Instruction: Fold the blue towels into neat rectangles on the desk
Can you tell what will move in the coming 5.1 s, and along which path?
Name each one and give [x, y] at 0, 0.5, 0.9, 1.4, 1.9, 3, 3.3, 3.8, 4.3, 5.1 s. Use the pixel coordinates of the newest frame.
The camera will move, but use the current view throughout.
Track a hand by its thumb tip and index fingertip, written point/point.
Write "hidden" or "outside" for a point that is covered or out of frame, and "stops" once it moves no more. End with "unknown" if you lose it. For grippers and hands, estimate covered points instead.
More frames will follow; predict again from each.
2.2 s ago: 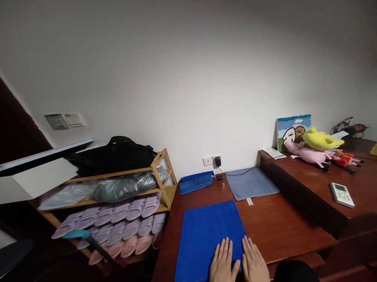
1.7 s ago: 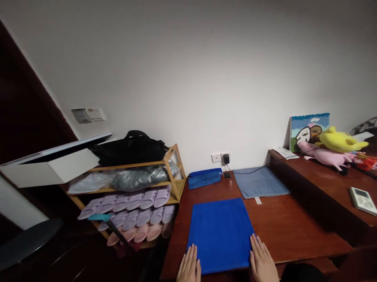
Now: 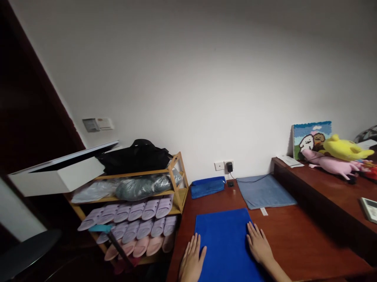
left hand: [204, 248]/[200, 233] [215, 236]/[212, 223] [236, 228]/[231, 217] [204, 229]/[198, 220] [203, 230]/[197, 220] [203, 224]/[197, 216] unknown
right hand: [247, 235]/[247, 224] [245, 224]/[244, 215] [245, 224]/[244, 214] [245, 221]/[244, 211] [242, 217]/[242, 209] [242, 218]/[243, 209] [242, 218]/[244, 209] [241, 217]/[243, 208] [241, 217]/[243, 208] [243, 223]/[245, 214]

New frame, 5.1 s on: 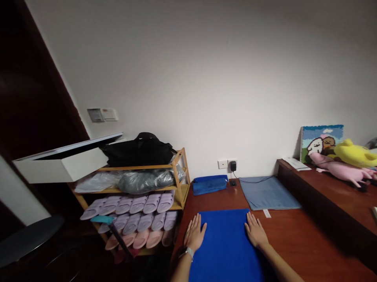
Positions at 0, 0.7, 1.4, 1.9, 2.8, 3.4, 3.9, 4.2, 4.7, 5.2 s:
left hand: [206, 223]/[201, 214] [244, 228]/[240, 217] [209, 231]/[203, 221] [213, 230]/[208, 219] [213, 246]/[206, 232] [210, 246]/[204, 232] [250, 253]/[248, 236] [209, 257]/[205, 240] [204, 259]/[199, 243] [229, 257]/[225, 240]
right hand: [246, 224]/[248, 214] [246, 223]/[247, 213] [247, 231]/[249, 221] [249, 236]/[251, 224] [249, 237]/[250, 225] [253, 253]/[253, 238] [253, 254]/[250, 239] [252, 253]/[252, 238] [254, 267]/[253, 251] [254, 268]/[253, 251]

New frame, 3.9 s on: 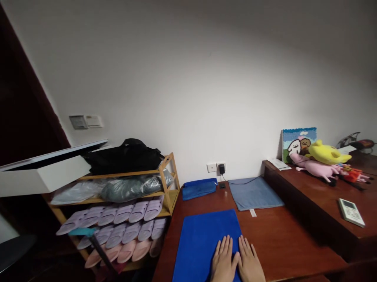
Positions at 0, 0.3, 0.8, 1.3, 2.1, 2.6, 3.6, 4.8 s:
left hand: [236, 253]/[234, 237] [196, 262]/[192, 246] [191, 265]/[187, 249] [215, 259]/[212, 243] [188, 271]/[183, 254] [211, 252]/[208, 236] [193, 244]/[187, 233] [193, 235]/[189, 225]
right hand: [238, 255]/[236, 240] [238, 253]/[238, 239] [239, 268]/[239, 252] [239, 269]/[239, 252] [239, 252]/[239, 239] [235, 242]/[236, 230] [235, 238]/[236, 227] [233, 230]/[235, 220]

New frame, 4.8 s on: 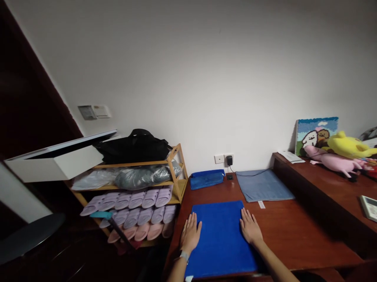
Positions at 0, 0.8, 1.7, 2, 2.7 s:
left hand: [202, 222]/[197, 212] [202, 221]/[198, 212] [197, 218]/[194, 209] [198, 227]/[198, 216] [199, 231]/[199, 219]
right hand: [241, 219]/[242, 210] [238, 211]/[239, 202] [238, 210]/[239, 202] [238, 210]/[238, 202] [229, 209]/[230, 201]

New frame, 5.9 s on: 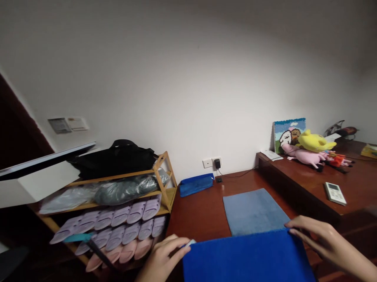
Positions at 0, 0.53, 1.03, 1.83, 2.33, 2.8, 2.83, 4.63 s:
royal blue square towel: [246, 260] [256, 183] [262, 216] [262, 215] [251, 189] [247, 181] [247, 181] [251, 182]
light grey-blue towel: [254, 213] [254, 213] [254, 213] [262, 219] [251, 192] [248, 184] [248, 184] hidden
long medium-blue towel: [196, 186] [196, 186] [196, 186] [196, 186] [196, 186] [196, 186] [196, 186] [195, 233]
left hand: [187, 248]/[191, 245] [224, 178]/[223, 178] [236, 246]/[241, 249] [195, 236]/[196, 229] [185, 235]/[188, 226] unknown
right hand: [294, 236]/[286, 230] [284, 166]/[281, 165] [296, 232]/[293, 233] [247, 236]/[245, 224] [246, 207]/[244, 199] [247, 194]/[246, 189] [247, 194]/[246, 189] unknown

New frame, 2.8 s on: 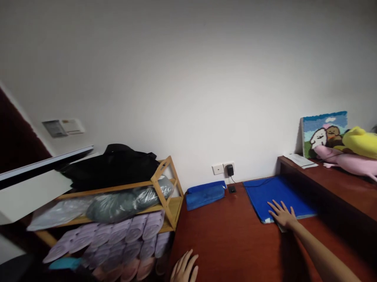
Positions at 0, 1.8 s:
royal blue square towel: [275, 197] [293, 210]
long medium-blue towel: [206, 197] [205, 269]

